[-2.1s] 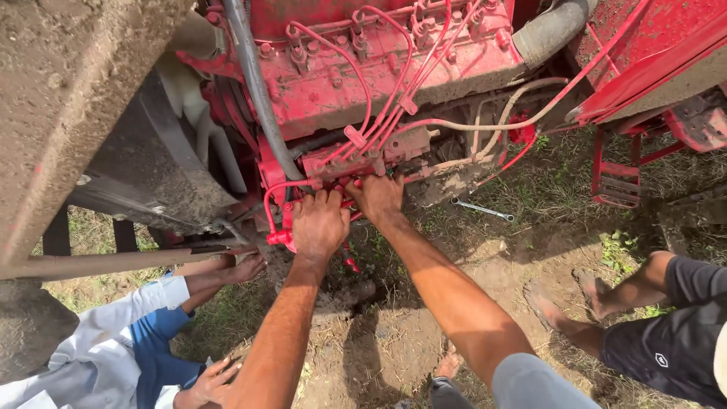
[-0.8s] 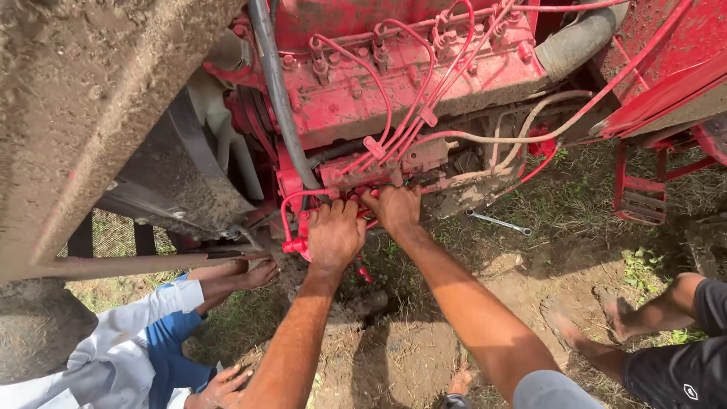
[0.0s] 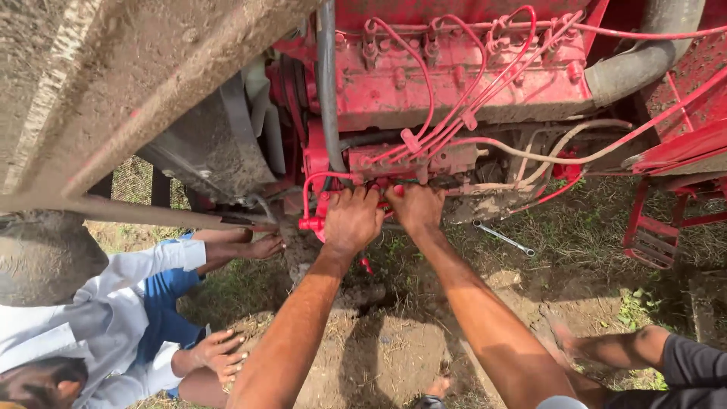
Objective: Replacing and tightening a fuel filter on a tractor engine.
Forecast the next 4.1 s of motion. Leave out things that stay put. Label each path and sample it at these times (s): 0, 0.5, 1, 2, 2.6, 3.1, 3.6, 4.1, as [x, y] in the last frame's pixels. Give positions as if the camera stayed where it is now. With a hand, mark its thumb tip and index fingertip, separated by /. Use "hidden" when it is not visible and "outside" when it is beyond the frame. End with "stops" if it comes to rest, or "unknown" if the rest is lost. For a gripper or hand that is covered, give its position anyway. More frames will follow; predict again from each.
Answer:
right hand: [389, 185]/[400, 196] [387, 187]/[400, 201] [390, 186]/[403, 199] [391, 182]/[404, 190] [386, 174]/[398, 180] [389, 181]/[404, 182] [391, 184]/[404, 186] [391, 184]/[406, 196]

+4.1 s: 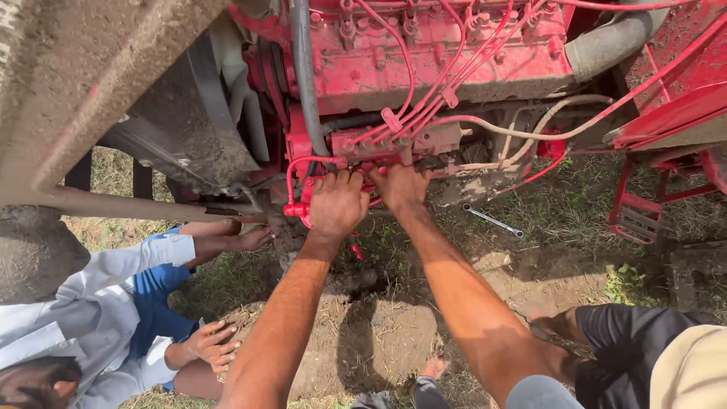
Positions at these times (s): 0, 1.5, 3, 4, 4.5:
round red primer pump knob: [382, 172] [331, 190] [354, 189] stops
left hand: [360, 191]/[354, 179] [326, 203]/[313, 191] [327, 209]/[321, 193] [323, 214]/[316, 208] [324, 217]/[316, 206]
right hand: [372, 168]/[387, 180] [369, 183]/[361, 174] [354, 181]/[348, 180] [351, 189]/[346, 188] [349, 195]/[346, 192]

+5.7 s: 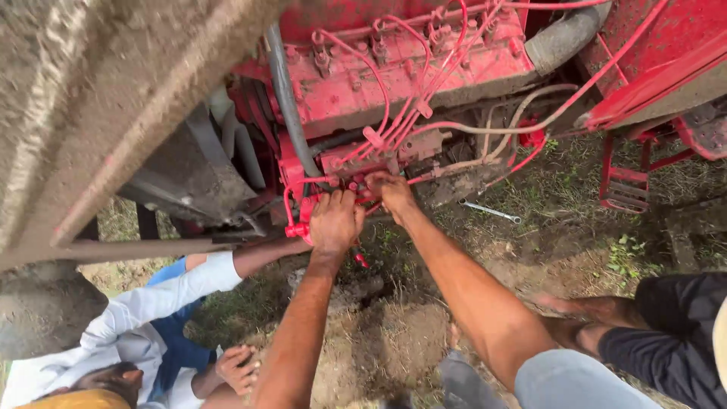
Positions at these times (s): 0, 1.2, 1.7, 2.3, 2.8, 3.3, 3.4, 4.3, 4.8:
round red primer pump knob: [374, 182] [372, 188] [376, 190] [372, 187] [375, 188] [378, 188] [376, 189] [388, 209] [388, 209]
left hand: [356, 207]/[349, 201] [353, 213]/[348, 208] [356, 212]/[350, 208] [354, 214]/[349, 208] [355, 213]/[349, 208] [359, 212]/[352, 208] [357, 213]/[351, 210] [358, 220]/[352, 219] [361, 234]/[354, 231]
right hand: [371, 182]/[368, 183] [367, 183]/[364, 183] [373, 184]/[369, 184] [371, 186]/[367, 184] [372, 185]/[368, 185] [375, 185]/[370, 184] [376, 186]/[372, 185] [377, 208]/[370, 213] [359, 192]/[350, 193]

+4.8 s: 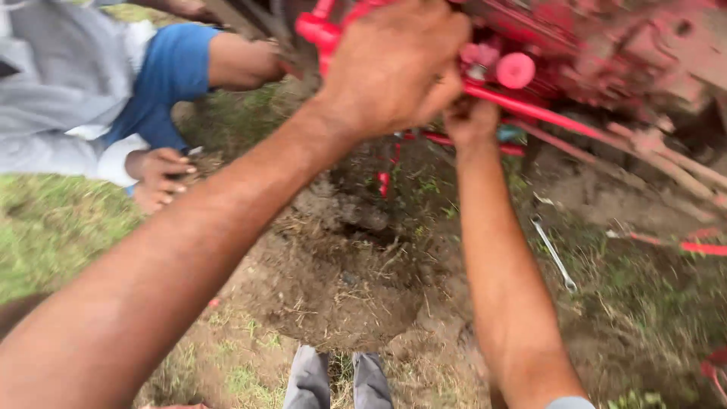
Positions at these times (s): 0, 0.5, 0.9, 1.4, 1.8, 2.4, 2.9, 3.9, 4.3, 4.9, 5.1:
round red primer pump knob: [515, 70] [515, 70] [515, 70] [515, 70] [515, 70] [574, 49] [579, 37] [564, 36] [558, 38] [545, 58] [537, 58]
left hand: [447, 67]/[442, 43] [487, 87]/[489, 46] [501, 93]/[497, 54] [471, 79]/[480, 43] [485, 27]/[480, 4] [510, 4]/outside outside outside outside [484, 11]/outside [486, 11]/outside
right hand: [483, 65]/[470, 56] [510, 54]/[482, 40] [508, 61]/[482, 44] [501, 83]/[481, 74] [556, 88]/[550, 90] [583, 28]/[573, 20] [581, 24]/[564, 19] [556, 43]/[553, 34] [558, 39]/[551, 30] [549, 38]/[543, 29] [544, 50]/[537, 46]

